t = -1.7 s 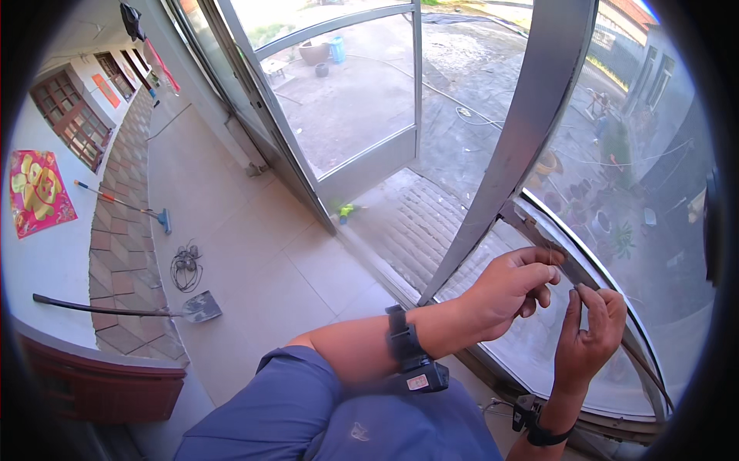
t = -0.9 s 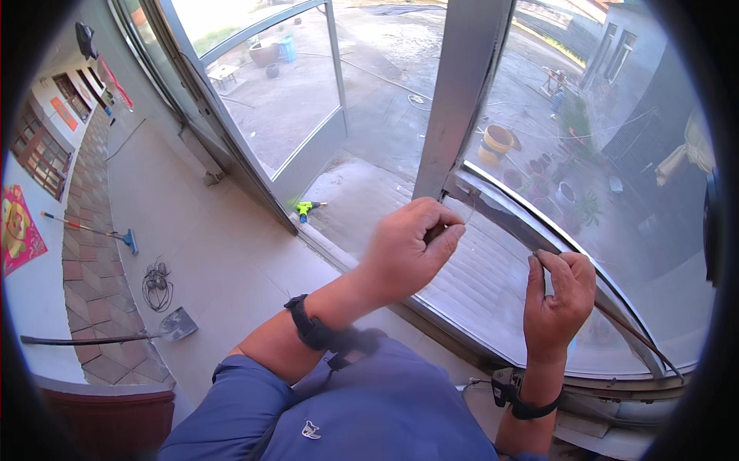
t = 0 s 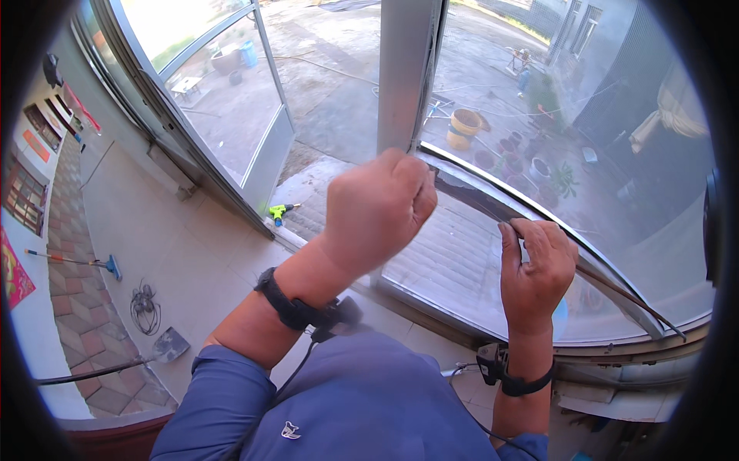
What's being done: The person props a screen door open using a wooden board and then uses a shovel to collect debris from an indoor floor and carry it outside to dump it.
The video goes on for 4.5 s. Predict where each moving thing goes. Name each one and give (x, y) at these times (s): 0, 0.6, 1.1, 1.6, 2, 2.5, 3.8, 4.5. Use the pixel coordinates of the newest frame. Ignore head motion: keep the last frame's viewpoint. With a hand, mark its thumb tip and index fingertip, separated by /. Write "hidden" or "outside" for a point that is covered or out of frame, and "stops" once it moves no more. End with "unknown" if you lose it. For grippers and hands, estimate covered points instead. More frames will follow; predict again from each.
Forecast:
aluminum-framed screen door: (537, 211) (537, 211) (537, 211) (537, 211) (537, 211) (537, 211) (610, 248) (621, 191)
thin metal wire: (450, 192) (459, 195) (453, 192) (458, 195) (478, 212) hidden hidden hidden
left hand: (425, 177)/(418, 181) (390, 178)/(393, 187) (426, 230)/(422, 239) (399, 166)/(403, 186) (426, 199)/(418, 206) (493, 269)/(485, 277) (518, 175)/(517, 182) (562, 134)/(561, 142)
right hand: (511, 228)/(520, 224) (513, 226)/(519, 221) (512, 226)/(518, 224) (512, 229)/(519, 226) (548, 237)/(552, 237) (587, 302)/(593, 300) (592, 350)/(592, 345) (578, 353)/(586, 349)

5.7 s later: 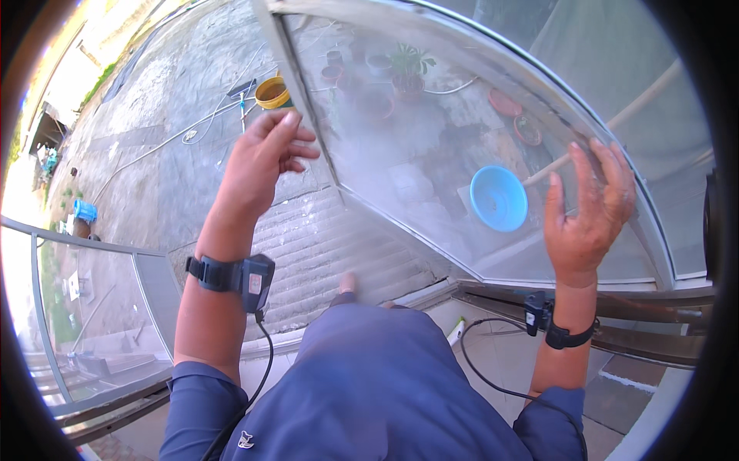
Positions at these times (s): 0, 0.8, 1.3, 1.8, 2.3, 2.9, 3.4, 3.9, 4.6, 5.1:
aluminum-framed screen door: (502, 75) (556, 46) (616, 90) (616, 90) (609, 85) (592, 63) (576, 47) (658, 398) stops
left hand: (293, 116)/(302, 118) (269, 264)/(273, 269) (280, 256)/(282, 262) (284, 254)/(286, 260) (281, 256)/(284, 261) (280, 258)/(283, 263) (280, 258)/(283, 264) (276, 260)/(279, 265) (312, 224)/(311, 227) (383, 256)/(379, 255)
right hand: (566, 177)/(577, 146) (601, 129)/(607, 109) (629, 139)/(638, 125) (629, 140)/(639, 127) (626, 138)/(636, 125) (624, 140)/(633, 124) (614, 131)/(623, 116) (552, 172)/(562, 153) (410, 344)/(418, 338) (419, 410)/(426, 406)

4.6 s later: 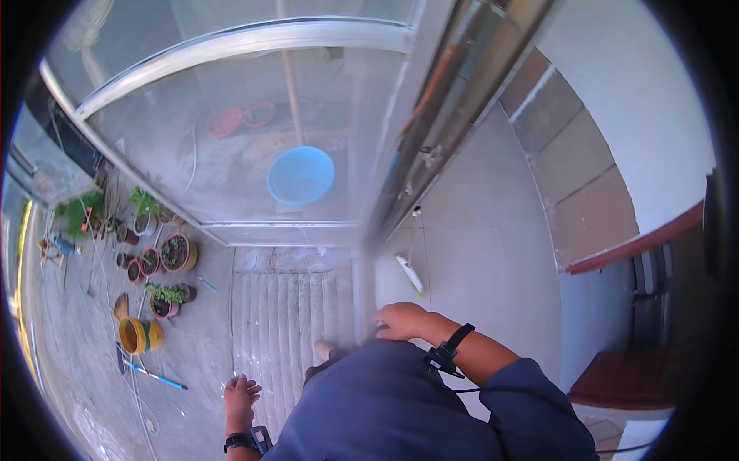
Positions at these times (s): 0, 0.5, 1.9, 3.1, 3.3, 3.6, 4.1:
left hand: (242, 374)/(246, 375) (283, 331)/(284, 332) (364, 208)/(344, 204) (501, 188)/(492, 192) (502, 176)/(494, 181) (508, 162)/(500, 168) (477, 136)/(471, 143)
right hand: (379, 333)/(379, 321) (458, 334)/(458, 325) (544, 353)/(544, 349) (584, 239)/(582, 239) (582, 215)/(580, 215) (575, 170)/(573, 169) (511, 92)/(506, 90)

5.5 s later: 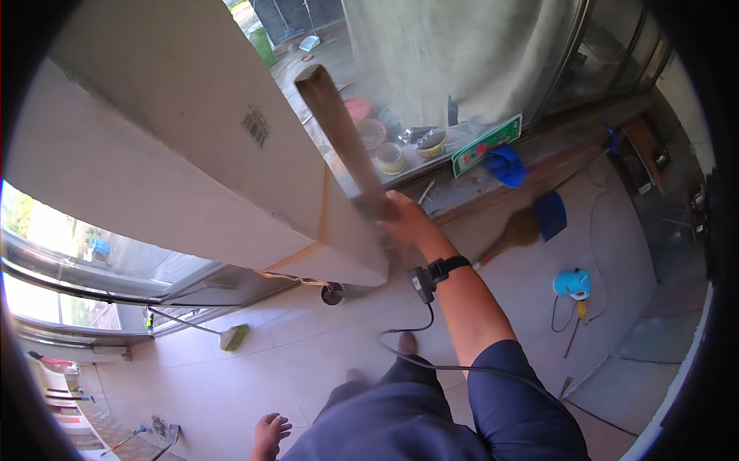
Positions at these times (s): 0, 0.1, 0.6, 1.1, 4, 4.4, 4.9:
aluminum-framed screen door: (64, 291) (64, 291) (64, 291) (64, 291) (83, 251) (91, 220) (106, 195)
long wooden board: (379, 202) (394, 206) (468, 232) (389, 280) (150, 348) (143, 317) (133, 277)
left hand: (280, 416)/(279, 413) (281, 411)/(280, 408) (279, 395)/(282, 390) (269, 431)/(272, 428) (108, 360)/(115, 354) (102, 327)/(108, 322) (93, 269)/(102, 275)
right hand: (378, 219)/(379, 197) (391, 223)/(394, 200) (414, 298)/(426, 279) (290, 392)/(280, 373) (90, 270)/(79, 267) (92, 248)/(83, 242) (98, 220)/(90, 213)

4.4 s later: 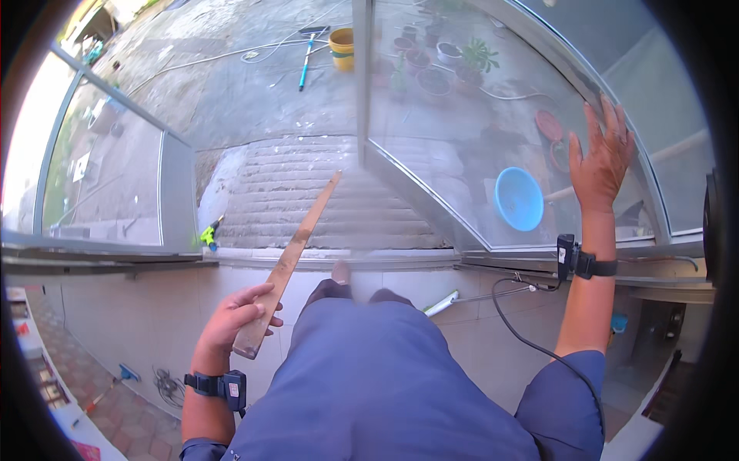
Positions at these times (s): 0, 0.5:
aluminum-framed screen door: (543, 52) (581, 76)
long wooden board: (293, 254) (356, 142)
left hand: (261, 304)/(270, 283) (314, 106)/(334, 139)
right hand: (576, 128)/(586, 101) (597, 108)/(606, 88)

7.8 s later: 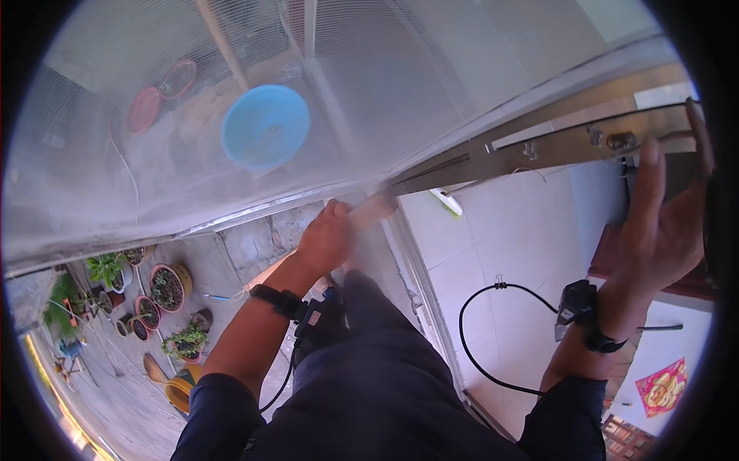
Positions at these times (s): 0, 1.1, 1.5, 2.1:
long wooden board: (312, 244) (345, 285) (360, 262) (389, 249)
left hand: (350, 230)/(345, 209) (384, 312)/(389, 308) (342, 303)/(344, 289) (325, 319)/(318, 306)

